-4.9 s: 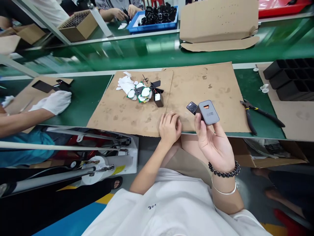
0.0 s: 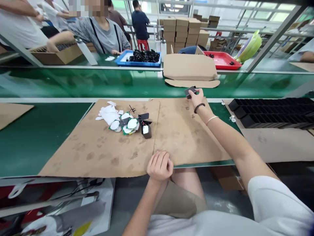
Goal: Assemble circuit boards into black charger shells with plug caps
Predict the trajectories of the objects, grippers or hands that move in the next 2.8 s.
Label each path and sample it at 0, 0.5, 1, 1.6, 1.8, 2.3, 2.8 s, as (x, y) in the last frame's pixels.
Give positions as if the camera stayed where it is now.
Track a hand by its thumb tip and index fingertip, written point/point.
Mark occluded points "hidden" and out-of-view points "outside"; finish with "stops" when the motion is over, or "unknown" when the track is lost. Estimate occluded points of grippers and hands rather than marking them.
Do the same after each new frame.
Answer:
black charger shell with plug cap: (191, 92) (173, 96) stops
black charger shell with plug cap: (146, 130) (146, 130) (146, 130) (146, 130) (146, 130) (157, 130) (173, 142)
black and yellow cutting pliers: hidden (244, 151) (244, 151) (244, 151) (244, 151) (240, 149) (264, 226)
left hand: (166, 158)/(170, 153) (165, 159)/(170, 154) (167, 159)/(170, 153) (162, 151)/(162, 147) (153, 137)/(139, 130) (161, 136)/(150, 126) (178, 146)/(170, 136)
right hand: (188, 88)/(190, 89) (189, 98)/(194, 87) unknown

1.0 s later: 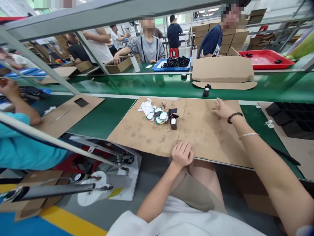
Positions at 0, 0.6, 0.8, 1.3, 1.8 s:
black charger shell with plug cap: (174, 123) (174, 123) (174, 123) (183, 124) (197, 135)
black and yellow cutting pliers: (284, 155) (284, 155) (284, 155) (273, 152) (277, 191)
left hand: (189, 149)/(192, 145) (185, 142)/(186, 138) (178, 129)/(168, 121) (185, 130)/(176, 120) (201, 140)/(194, 129)

